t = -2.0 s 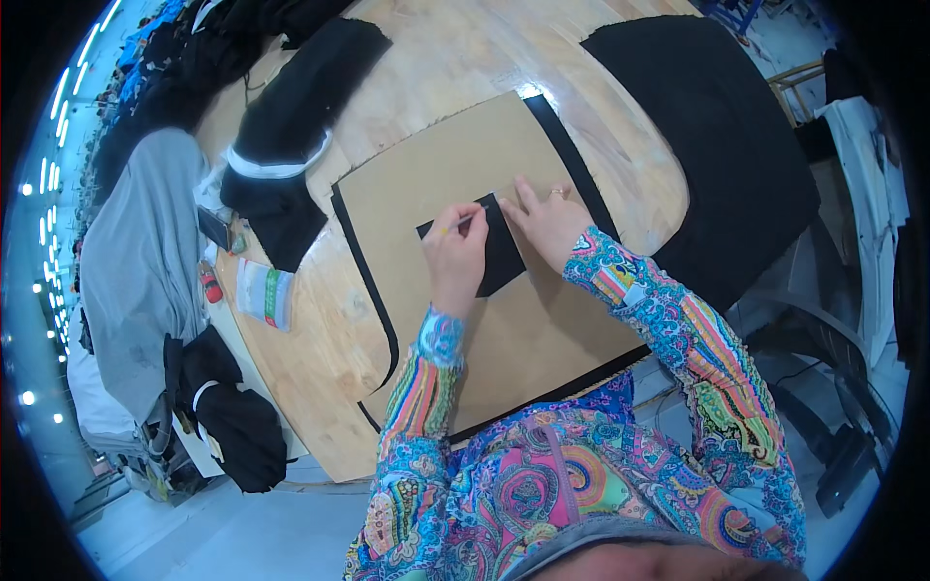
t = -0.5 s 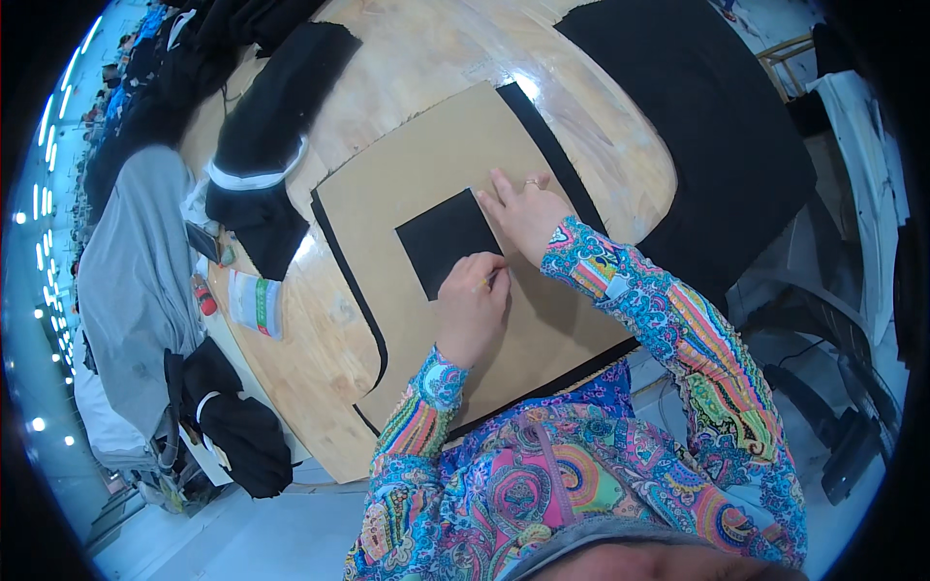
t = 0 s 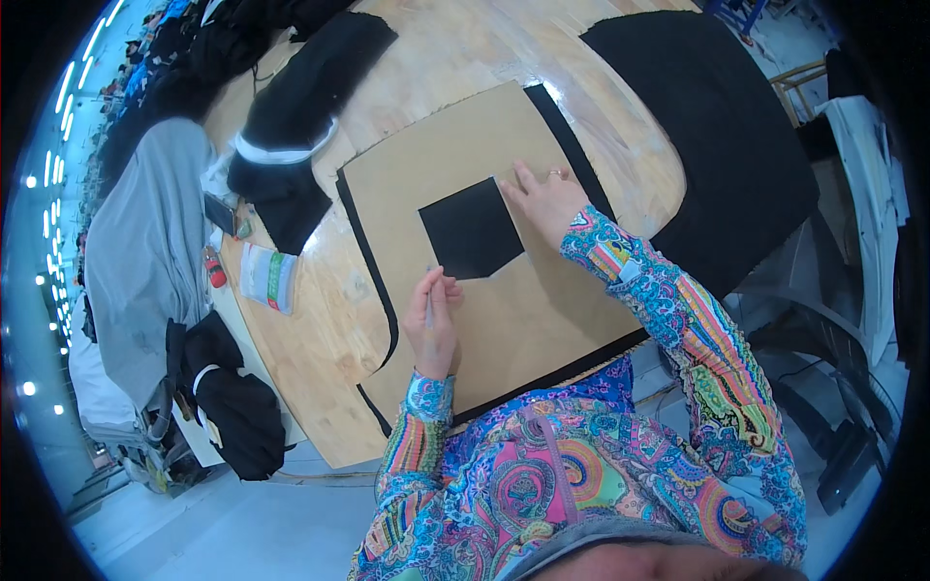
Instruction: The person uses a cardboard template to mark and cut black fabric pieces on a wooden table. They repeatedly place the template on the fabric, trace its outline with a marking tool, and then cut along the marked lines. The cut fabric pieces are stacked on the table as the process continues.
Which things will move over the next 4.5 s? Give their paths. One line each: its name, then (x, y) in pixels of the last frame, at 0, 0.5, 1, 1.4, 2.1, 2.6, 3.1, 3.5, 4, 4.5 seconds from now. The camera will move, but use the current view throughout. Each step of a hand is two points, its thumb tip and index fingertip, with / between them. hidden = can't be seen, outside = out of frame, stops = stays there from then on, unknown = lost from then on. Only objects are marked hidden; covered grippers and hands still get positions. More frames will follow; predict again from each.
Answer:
brown cardboard template with pocket cutout: (484, 250) (484, 250) (484, 250) (482, 253) (315, 270) (282, 348) (295, 366) stops
thin marking pen with blue tip: (429, 302) (469, 280) (404, 308) (399, 304) (305, 340) (249, 363) (465, 395) (410, 359) (306, 283) (220, 488)
black fabric panel: (481, 250) (481, 250) (481, 250) (481, 250) (481, 250) (481, 250) (484, 266) (496, 261) (545, 189) (502, 54)
left hand: (451, 283)/(451, 274) (484, 272)/(468, 265) (414, 287)/(398, 287) (407, 281)/(394, 281) (271, 384)/(262, 390) (280, 384)/(274, 386) (490, 400)/(475, 392) (410, 400)/(399, 400) (320, 257)/(305, 263) (176, 432)/(183, 451)
right hand: (544, 209)/(506, 179) (563, 213)/(511, 178) (577, 234)/(585, 175) (583, 215)/(592, 176) (589, 255)/(584, 218) (625, 305)/(633, 285) (614, 291)/(615, 280) (639, 305)/(628, 293) (697, 11)/(682, 4) outside

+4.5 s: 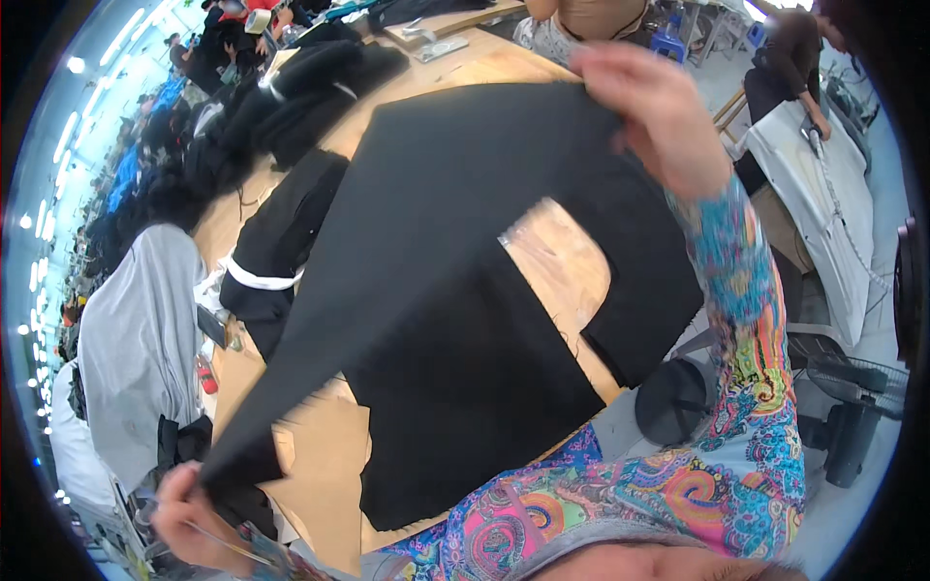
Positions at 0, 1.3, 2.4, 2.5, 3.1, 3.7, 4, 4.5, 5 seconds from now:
thin marking pen with blue tip: (225, 543) (306, 514) (299, 204) (438, 238) (648, 346) (450, 389) (405, 431) (390, 436) (416, 493)
black fabric panel: (429, 218) (404, 383) (521, 71) (559, 103) (659, 230) (655, 230) (647, 229) stops
left hand: (189, 491)/(193, 508) (334, 519)/(314, 513) (326, 146)/(312, 161) (449, 205)/(452, 212) (639, 369)/(645, 365) (452, 372)/(451, 368) (401, 416)/(396, 412) (394, 421)/(382, 421) (425, 483)/(417, 485)
right hand: (595, 86)/(570, 80) (445, 445)/(422, 425) outside (673, 20)/(662, 12) (733, 218)/(729, 212) (570, 195)/(575, 162) (544, 195)/(559, 157) (491, 439)/(486, 385) (541, 447)/(534, 431)

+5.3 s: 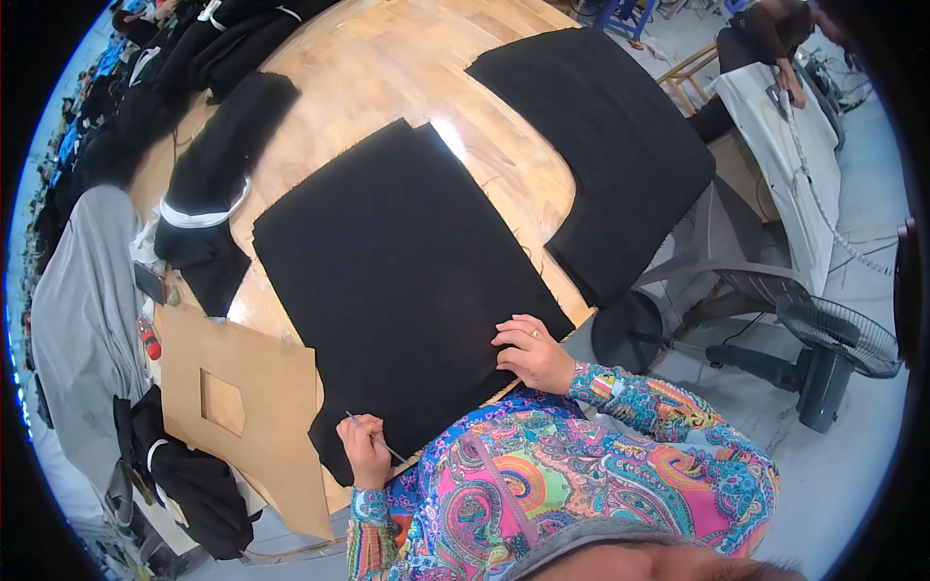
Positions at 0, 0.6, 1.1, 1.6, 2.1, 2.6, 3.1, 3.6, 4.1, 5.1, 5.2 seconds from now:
brown cardboard template with pocket cutout: (244, 408) (244, 408) (244, 408) (244, 408) (247, 406) (250, 408) (252, 402) (200, 421) (140, 383) (392, 302) (395, 299)
thin marking pen with blue tip: (375, 437) (378, 437) (374, 437) (246, 454) (237, 438) (231, 430) (229, 439) (182, 476) (112, 526) (261, 342) (269, 336)
left hand: (380, 425)/(377, 430) (389, 426)/(381, 429) (383, 423)/(371, 422) (241, 440)/(232, 446) (239, 424)/(227, 435) (234, 417)/(221, 428) (232, 426)/(221, 444) (171, 467)/(169, 476) (106, 495)/(104, 500) (276, 326)/(262, 326) (282, 324)/(266, 322)
right hand: (503, 368)/(504, 361) (500, 367)/(505, 359) (484, 387)/(473, 351) (488, 374)/(489, 314) (439, 399)/(416, 338) (426, 401)/(400, 337) (429, 429)/(390, 385) (423, 431)/(386, 389) (456, 390)/(447, 352) (510, 360)/(493, 346) (512, 358)/(494, 348)

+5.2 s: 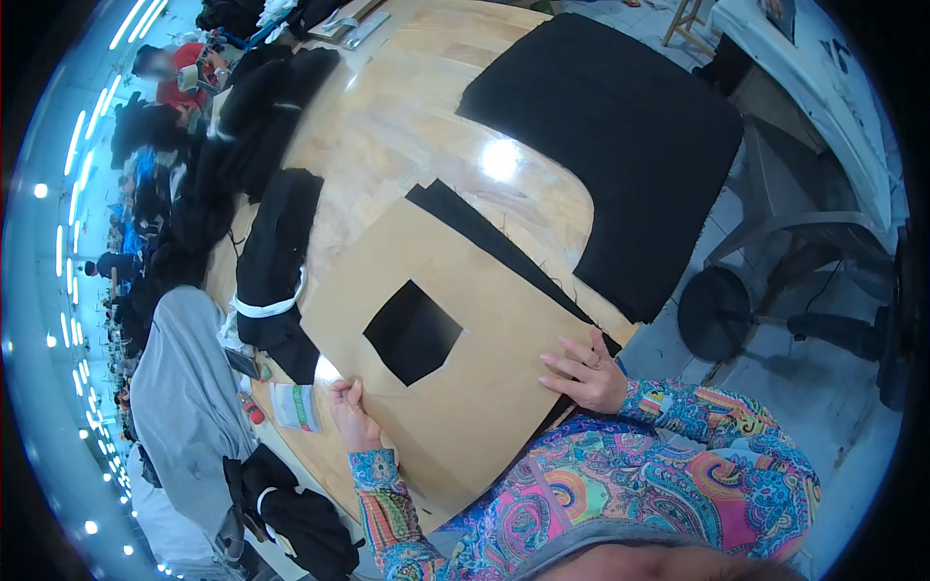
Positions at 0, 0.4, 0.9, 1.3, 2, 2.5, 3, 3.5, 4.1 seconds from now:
brown cardboard template with pocket cutout: (439, 354) (447, 345) (447, 341) (448, 340) (447, 341) (446, 336) (450, 337) stops
thin marking pen with blue tip: (349, 395) (364, 387) (408, 221) (428, 224) (428, 227) (425, 225) (423, 226) (424, 226) (431, 233)
left hand: (358, 383)/(345, 384) (366, 371)/(357, 371) (414, 221)/(410, 213) (425, 210)/(423, 205) (425, 210)/(422, 204) stops

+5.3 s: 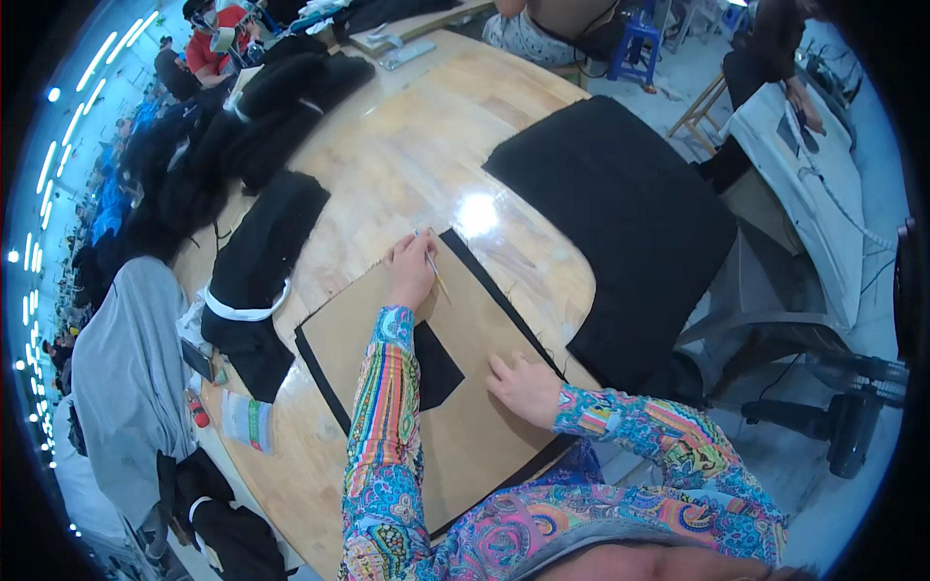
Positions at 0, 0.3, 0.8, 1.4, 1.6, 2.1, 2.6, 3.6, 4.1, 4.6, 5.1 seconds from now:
thin marking pen with blue tip: (433, 267) (439, 261) (433, 262) (376, 342) (390, 325) (402, 324) (400, 326) (353, 363) (350, 365) (362, 380) (389, 418)
left hand: (428, 248)/(431, 240) (435, 246)/(438, 238) (425, 241)/(427, 234) (390, 330)/(394, 324) (408, 319)/(411, 315) (420, 316)/(419, 316) (414, 320)/(414, 320) (369, 353)/(367, 353) (367, 356)/(366, 355) (379, 371)/(378, 371) (401, 408)/(401, 408)
right hand: (512, 393)/(499, 376) (479, 348)/(461, 323) stops

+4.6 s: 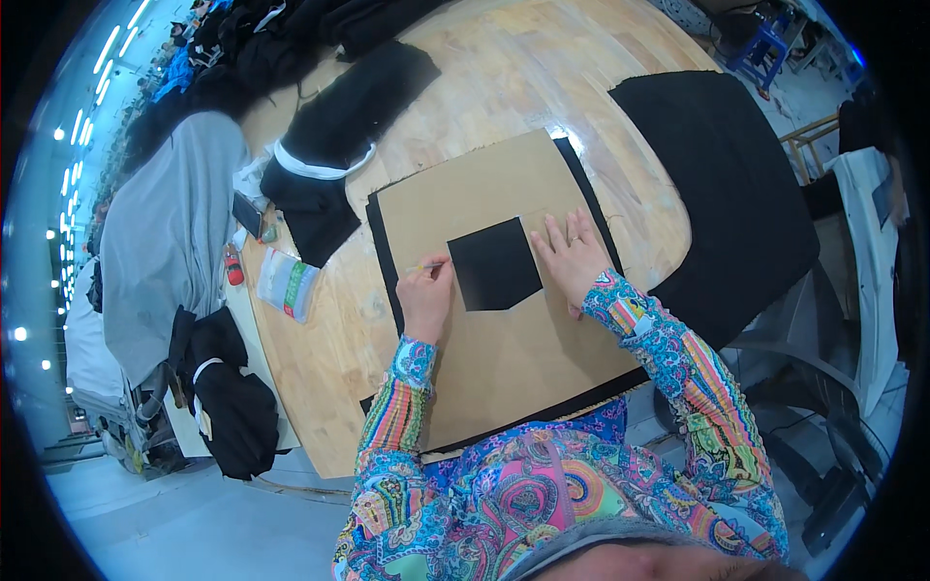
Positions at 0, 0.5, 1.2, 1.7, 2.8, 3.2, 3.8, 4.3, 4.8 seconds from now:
thin marking pen with blue tip: (424, 267) (442, 315) (466, 319) (480, 320) (458, 321) (516, 305) (504, 316) (486, 325) (476, 327)
left hand: (446, 263)/(444, 263) (459, 307)/(457, 307) (487, 312)/(486, 310) (498, 314)/(497, 310) (484, 312)/(485, 307) (532, 297)/(532, 292) (517, 306)/(518, 301) (499, 317)/(500, 311) (495, 318)/(494, 314)

